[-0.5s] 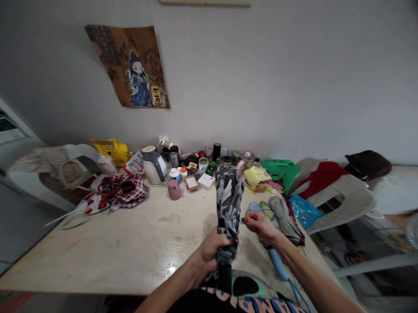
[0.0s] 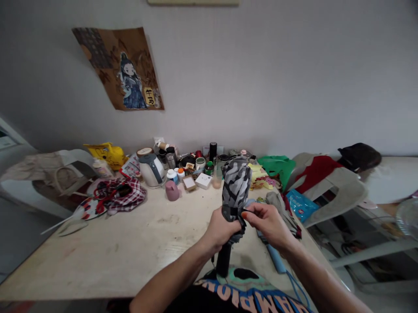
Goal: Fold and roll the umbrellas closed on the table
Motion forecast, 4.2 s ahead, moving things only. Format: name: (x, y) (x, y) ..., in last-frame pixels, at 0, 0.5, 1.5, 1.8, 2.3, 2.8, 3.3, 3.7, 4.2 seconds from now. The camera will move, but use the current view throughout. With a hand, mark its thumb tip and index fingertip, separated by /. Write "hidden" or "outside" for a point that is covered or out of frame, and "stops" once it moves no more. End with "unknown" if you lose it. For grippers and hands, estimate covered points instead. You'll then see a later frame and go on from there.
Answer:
gray camouflage umbrella: (233, 204) (233, 202) (236, 201) (222, 224) (258, 225) (268, 214) stops
light blue umbrella: (268, 243) (268, 243) (268, 243) (268, 243) (275, 224) (284, 218) (305, 207) (309, 193) (292, 198)
left hand: (244, 222)/(240, 216) (240, 217)/(233, 209) (238, 216)/(236, 213) (230, 229)/(228, 229) (250, 246)/(249, 242) (231, 263)/(231, 259) (239, 257)/(237, 255) (247, 231)/(241, 231) (247, 210)/(241, 217)
right hand: (243, 212)/(251, 221) (241, 215)/(245, 224) (231, 212)/(229, 213) (260, 229)/(257, 232) (282, 264)/(277, 263) (276, 261)/(276, 257) (272, 239)/(268, 243) (270, 242)/(270, 238) (259, 241)/(255, 233)

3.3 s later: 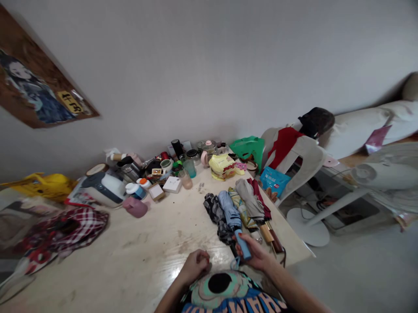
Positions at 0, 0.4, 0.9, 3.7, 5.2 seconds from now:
gray camouflage umbrella: (219, 220) (219, 220) (219, 220) (214, 226) (313, 178)
light blue umbrella: (231, 215) (223, 202) (201, 215) hidden outside
left hand: (209, 261)/(208, 259) (207, 237)/(205, 236) (199, 217)/(196, 225) unknown
right hand: (239, 233)/(236, 237) (232, 241)/(233, 235) (221, 243)/(219, 234) (227, 242)/(230, 244) (286, 193)/(298, 201)

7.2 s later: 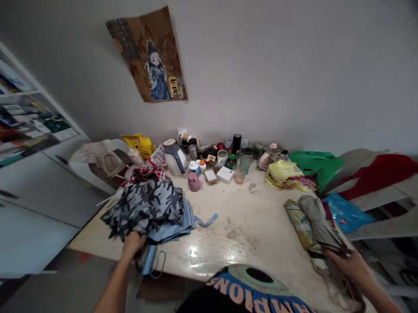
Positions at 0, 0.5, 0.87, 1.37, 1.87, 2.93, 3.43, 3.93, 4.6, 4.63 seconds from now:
gray camouflage umbrella: (144, 209) (148, 209) (162, 215) stops
gray umbrella with black lining: (322, 226) (320, 225) (325, 221) (260, 211) (261, 236) hidden hidden hidden (355, 193) (338, 189)
left hand: (146, 234)/(143, 236) (151, 239)/(145, 244) (180, 234)/(180, 230) (246, 232)/(248, 218) (244, 209)/(245, 212) (209, 227)/(207, 225) (211, 225)/(211, 224) (220, 230)/(220, 229) (289, 229)/(298, 234) (291, 226)/(298, 231)
right hand: (325, 247)/(335, 257) (318, 253)/(332, 254) (324, 241)/(328, 253) (301, 244)/(301, 243) (299, 250)/(296, 254) unknown

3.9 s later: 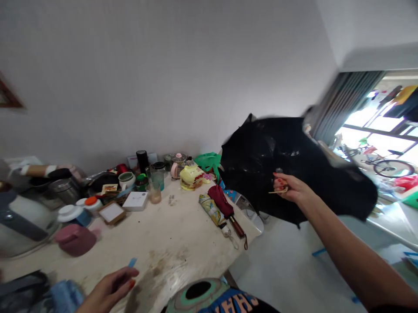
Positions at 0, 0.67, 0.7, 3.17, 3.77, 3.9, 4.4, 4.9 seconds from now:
gray umbrella with black lining: (287, 165) (204, 178) (197, 179) outside stops
burgundy umbrella: (222, 203) hidden hidden (222, 199) (179, 215) (178, 214) (169, 230) (221, 159)
left hand: (135, 279)/(138, 276) (182, 226)/(194, 224) (183, 223)/(194, 221) outside/(138, 302) (184, 224)/(182, 238) (181, 225)/(180, 243) (192, 243)/(203, 246) (157, 272)/(160, 276)
right hand: (276, 173)/(286, 175) (190, 217)/(198, 221) (184, 223)/(192, 227) (230, 222)/(233, 222) (205, 254)/(205, 248) (205, 253)/(205, 247) (214, 226)/(210, 226) (225, 181)/(231, 183)

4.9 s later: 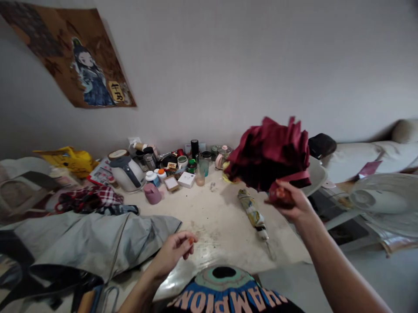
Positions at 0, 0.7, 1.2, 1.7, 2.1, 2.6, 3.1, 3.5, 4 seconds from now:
burgundy umbrella: (271, 158) (337, 200) (240, 193) (183, 218) (154, 230) (154, 234) (148, 235) stops
yellow floral umbrella: (251, 211) (251, 211) (251, 211) (251, 211) (251, 211) (249, 210) (233, 195) (230, 201) (239, 197)
left hand: (195, 240)/(196, 245) (206, 251)/(207, 256) (214, 233)/(220, 238) unknown
right hand: (271, 184)/(279, 188) (284, 163)/(291, 166) (257, 205)/(266, 213) (214, 284)/(212, 277) (261, 230)/(265, 228) (254, 232)/(257, 230) (246, 239)/(244, 239) (257, 248)/(245, 249) (257, 244)/(248, 238)

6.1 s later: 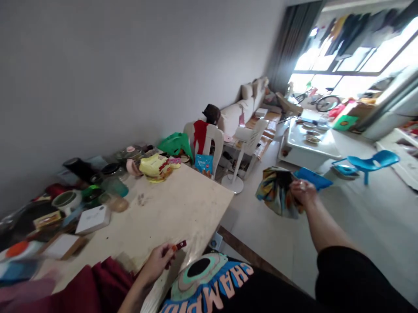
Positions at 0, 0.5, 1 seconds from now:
left hand: (176, 248)/(174, 256) (187, 245)/(184, 252) (184, 251)/(182, 257)

